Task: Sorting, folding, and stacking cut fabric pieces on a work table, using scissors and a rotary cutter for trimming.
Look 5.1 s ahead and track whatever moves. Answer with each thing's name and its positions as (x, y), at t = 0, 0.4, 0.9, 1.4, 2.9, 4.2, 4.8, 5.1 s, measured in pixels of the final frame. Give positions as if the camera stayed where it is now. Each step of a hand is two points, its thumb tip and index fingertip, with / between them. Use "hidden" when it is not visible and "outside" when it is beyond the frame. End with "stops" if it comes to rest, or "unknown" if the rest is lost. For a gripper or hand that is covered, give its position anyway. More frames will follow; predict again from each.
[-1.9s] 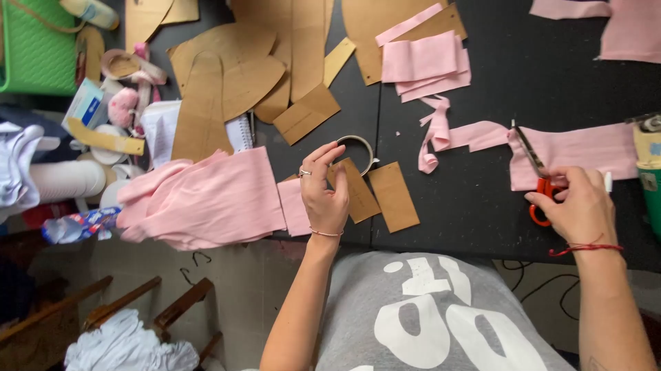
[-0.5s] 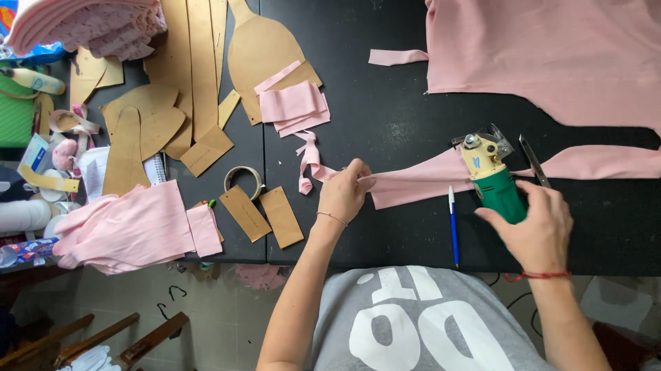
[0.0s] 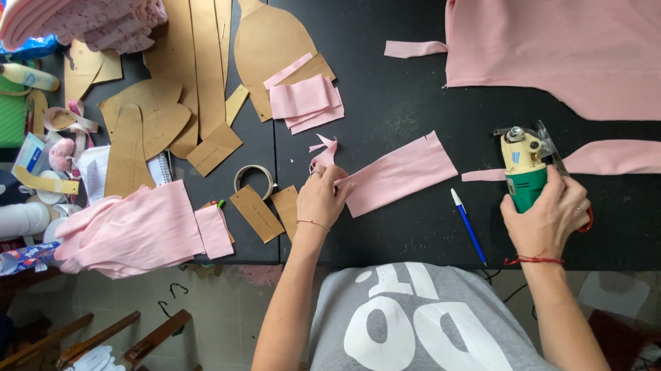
green electric rotary cutter: (526, 175) (529, 193) stops
rectangular pink fabric piece: (398, 174) (393, 172) (394, 174) (394, 175) (368, 183) (371, 179) (368, 170) (366, 170)
tangled pink fabric scrap strips: (324, 158) (338, 130) stops
left hand: (351, 183)/(342, 180) (402, 158)/(396, 152) (411, 158)/(406, 152) (411, 170)/(404, 178) (331, 199)/(331, 203) (362, 210)/(356, 196) (341, 181)/(336, 178) (333, 176)/(316, 160)
right hand: (512, 199)/(551, 171) (441, 171)/(450, 157) (444, 176)/(450, 159) (422, 194)/(423, 151) (412, 185)/(416, 182) (390, 190)/(389, 186) (390, 178)/(390, 171) (393, 159)/(395, 149)

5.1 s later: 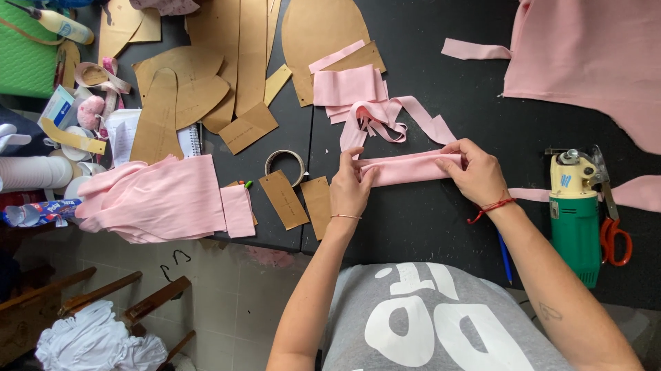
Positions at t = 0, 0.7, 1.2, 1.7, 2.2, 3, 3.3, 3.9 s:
blue pen with white cap: (503, 250) (503, 250) (503, 250) (446, 200) (384, 204) (452, 154) (488, 143) (395, 156)
small rectangular cardboard template with writing: (284, 200) (284, 200) (284, 200) (280, 199) (353, 189) (413, 171) (412, 171) (404, 173)
left hand: (374, 170)/(360, 151) (429, 196)/(420, 165) (369, 218)/(364, 206) (299, 216)/(259, 206) (372, 200)/(364, 192) (426, 213)/(422, 171) (436, 220)/(432, 172) (441, 220)/(425, 182)
right hand: (440, 160)/(443, 151) (419, 183)/(412, 164) (489, 237)/(514, 233) (453, 203)/(450, 194) (376, 212)/(379, 197) (446, 162)/(444, 154) (475, 138)/(475, 141) (387, 167)/(383, 165)

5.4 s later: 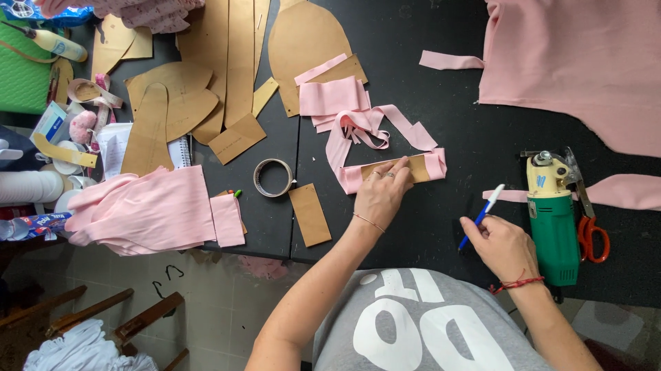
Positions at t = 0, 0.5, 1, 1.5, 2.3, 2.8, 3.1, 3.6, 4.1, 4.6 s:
green electric rotary cutter: (553, 214) (548, 207) (429, 265) (387, 239) (380, 206) (457, 245) (455, 228) (458, 215) (460, 201) (465, 201)
small rectangular cardboard template with writing: (396, 170) (291, 187) (286, 193) stops
left hand: (412, 182)/(406, 172) (300, 202)/(305, 184) (339, 190)/(337, 191) (331, 190)/(329, 191) (323, 183)/(324, 185) (387, 206)/(398, 183) (406, 202)/(408, 179) (405, 201)/(404, 181) (405, 203)/(404, 185) (406, 203)/(404, 186)
right hand: (464, 223)/(483, 240) (527, 222)/(569, 200) (402, 273)/(414, 251) (347, 245)/(382, 233) (335, 213)/(374, 191) (427, 249)/(453, 238) (417, 234)/(452, 220) (421, 223)/(454, 208) (424, 209)/(455, 192) (435, 217)/(462, 191)

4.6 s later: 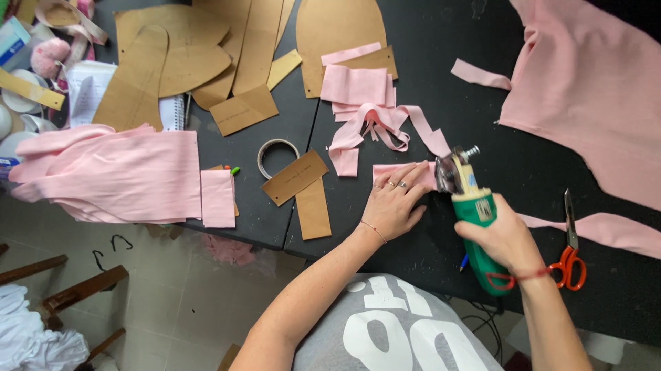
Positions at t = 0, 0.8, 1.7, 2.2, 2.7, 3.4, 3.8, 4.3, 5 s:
orange-handled scissors: (571, 247) (571, 247) (571, 247) (571, 247) (563, 246) (510, 314) (492, 302) (485, 291) (476, 277)
green electric rotary cutter: (474, 214) (533, 202) (534, 207) stops
rectangular pink fabric piece: (404, 176) (406, 177) (406, 177) (408, 176) (425, 178) (427, 171) (430, 181) (427, 190) (433, 209)
tangled pink fabric scrap strips: (382, 129) (373, 122) (189, 258) hidden hidden hidden hidden hidden hidden
left hand: (421, 208)/(425, 191) (376, 130)/(369, 121) (194, 267)/(181, 270) (388, 186)/(388, 170) (417, 191)/(417, 183) (449, 176)/(452, 161) (451, 190)/(452, 172) (451, 211)/(446, 182) (453, 228)/(454, 206)
right hand: (453, 227)/(477, 205) (505, 216)/(558, 199) (395, 210)/(401, 189) (513, 256)/(518, 248) (550, 274)/(574, 257) (559, 367)/(483, 333) (527, 356)/(459, 311) (530, 353)/(441, 284) (502, 327)/(444, 293)

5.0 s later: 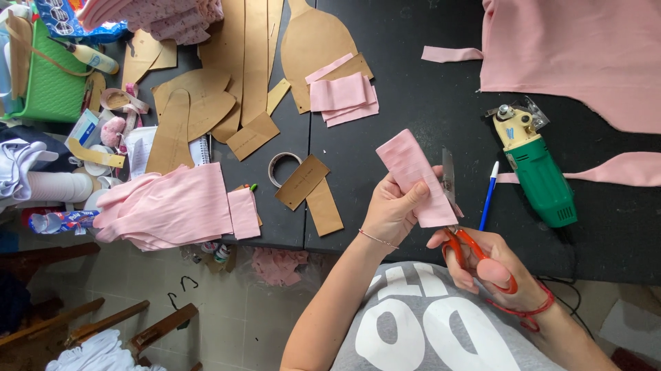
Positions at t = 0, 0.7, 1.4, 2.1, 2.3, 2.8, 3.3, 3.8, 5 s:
orange-handled scissors: (454, 225) (455, 224) (468, 210) (525, 163) (506, 156) (456, 248) (440, 245) (432, 233) (432, 206)
rectangular pink fabric piece: (416, 178) (422, 190) (428, 196) (431, 204) (437, 218) (366, 156) (376, 159) (378, 165) (416, 186)
left hand: (423, 185)/(426, 167) (434, 204)/(442, 187) (444, 209)/(437, 191) (406, 192)/(400, 174) (431, 227)/(440, 197) (360, 159)/(363, 141) (374, 166)/(375, 146) (379, 176)/(377, 151) (411, 213)/(412, 199)
right hand: (481, 262)/(432, 248) (475, 253)/(435, 251) (475, 242)/(450, 227) (473, 211)/(492, 182) (466, 210)/(479, 177) (485, 298)/(442, 277) (458, 279)/(419, 267) (450, 273)/(420, 256) (471, 236)/(413, 232)

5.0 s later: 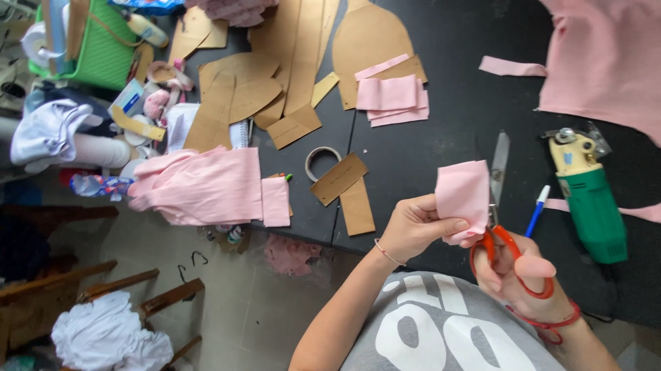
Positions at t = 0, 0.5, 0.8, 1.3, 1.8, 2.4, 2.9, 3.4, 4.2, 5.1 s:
orange-handled scissors: (493, 224) (417, 200) (400, 193) (415, 200) (393, 179) stops
green electric rotary cutter: (589, 194) (589, 194) (589, 194) (589, 194) (589, 194) (591, 192) (584, 186) (538, 192) (477, 185) (477, 185)
blue pen with white cap: (535, 216) (535, 216) (535, 216) (535, 216) (535, 216) (535, 216) (549, 210) (453, 194) (428, 195) (428, 195)
rectangular pink fabric piece: (463, 199) (381, 212) (313, 210) (275, 198) stops
large pink fabric sheet: (606, 64) (606, 64) (606, 64) (606, 64) (606, 64) (606, 64) (606, 64) (606, 64) (606, 64) (650, 105)
left hand: (463, 227)/(465, 213) (362, 234)/(366, 209) (294, 212)/(290, 190) (254, 207)/(238, 186) (356, 214)/(358, 211) (527, 221)/(533, 219) (606, 250)/(610, 242) (470, 207)/(473, 201) outside outside
right hand: (538, 262)/(462, 247) (438, 226)/(401, 222) (393, 203)/(387, 212) (394, 223)/(415, 215) (394, 204)/(399, 185) (599, 210)/(652, 181) (580, 205)/(631, 168) (537, 218)/(573, 177) outside outside

